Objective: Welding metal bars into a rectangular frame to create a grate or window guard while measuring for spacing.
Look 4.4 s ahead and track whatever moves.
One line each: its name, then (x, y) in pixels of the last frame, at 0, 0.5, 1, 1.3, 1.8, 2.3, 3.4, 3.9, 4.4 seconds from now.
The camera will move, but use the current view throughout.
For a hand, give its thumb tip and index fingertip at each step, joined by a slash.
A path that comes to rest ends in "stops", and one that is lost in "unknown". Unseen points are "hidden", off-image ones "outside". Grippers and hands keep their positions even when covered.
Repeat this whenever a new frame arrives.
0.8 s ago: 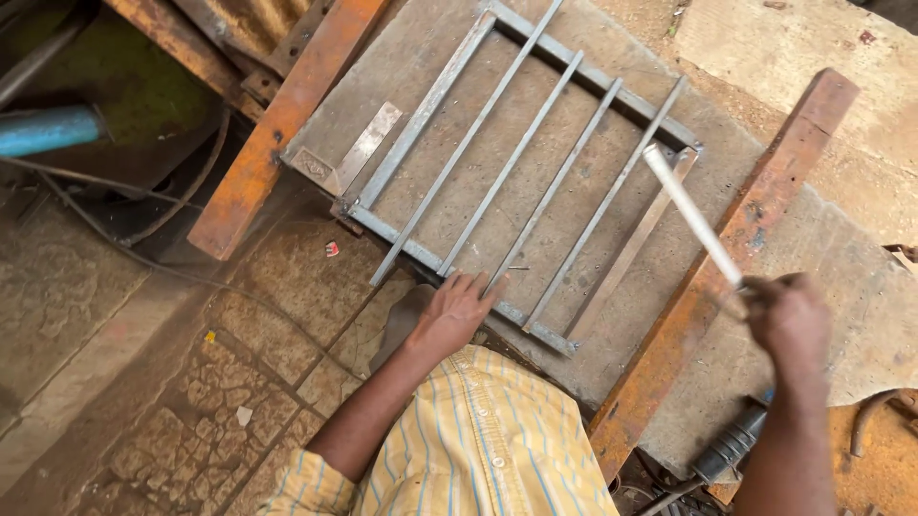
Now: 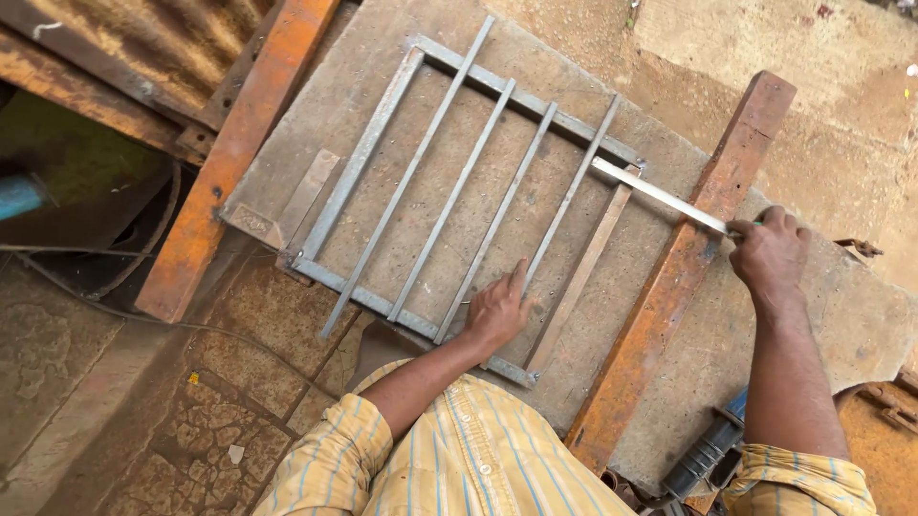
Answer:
green tape measure with extended blade: (680, 205) (670, 203) (670, 202) (670, 202) (670, 200) (669, 199) (633, 182) (609, 369) (587, 381)
thin grey metal bar: (562, 212) (558, 214) (558, 214) (559, 214) (556, 215) (556, 216) (546, 228) (564, 226) (552, 237)
left hand: (532, 304)/(519, 256) (523, 294)/(518, 266) (522, 295)/(517, 267) (522, 294)/(518, 266) (521, 295)/(517, 267) (522, 294)/(517, 264) (513, 318)/(496, 255) (479, 364)/(505, 353) (473, 365)/(499, 350)
right hand: (739, 237)/(728, 227) (711, 238)/(717, 225) (711, 239)/(718, 223) (712, 238)/(718, 222) (709, 236)/(718, 221) (712, 234)/(717, 221) (689, 223)/(680, 212) (673, 406)/(662, 395) (654, 421)/(637, 403)

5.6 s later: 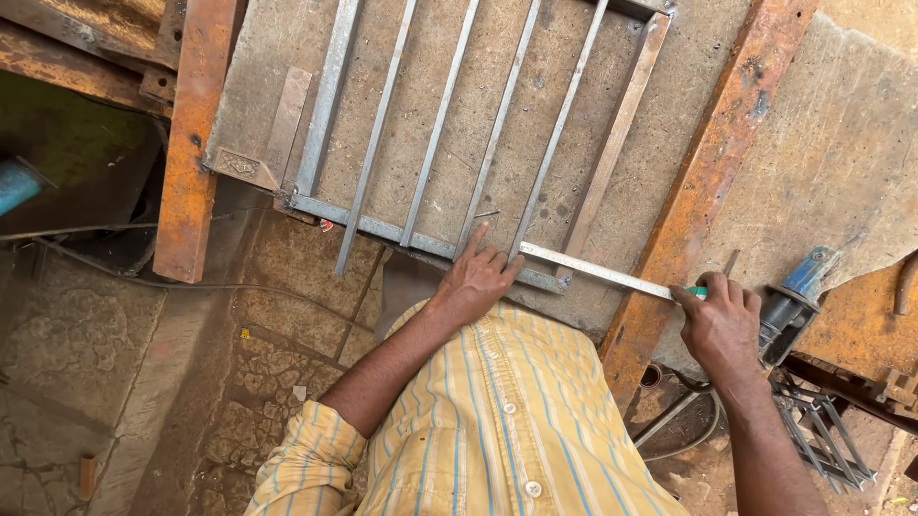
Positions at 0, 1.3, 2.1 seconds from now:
green tape measure with extended blade: (615, 277) (706, 76) (703, 72)
left hand: (493, 272)/(517, 256) (626, 9)/outside (614, 8)/outside
right hand: (694, 308)/(674, 292) (764, 101)/(769, 88) (758, 101)/(766, 85)

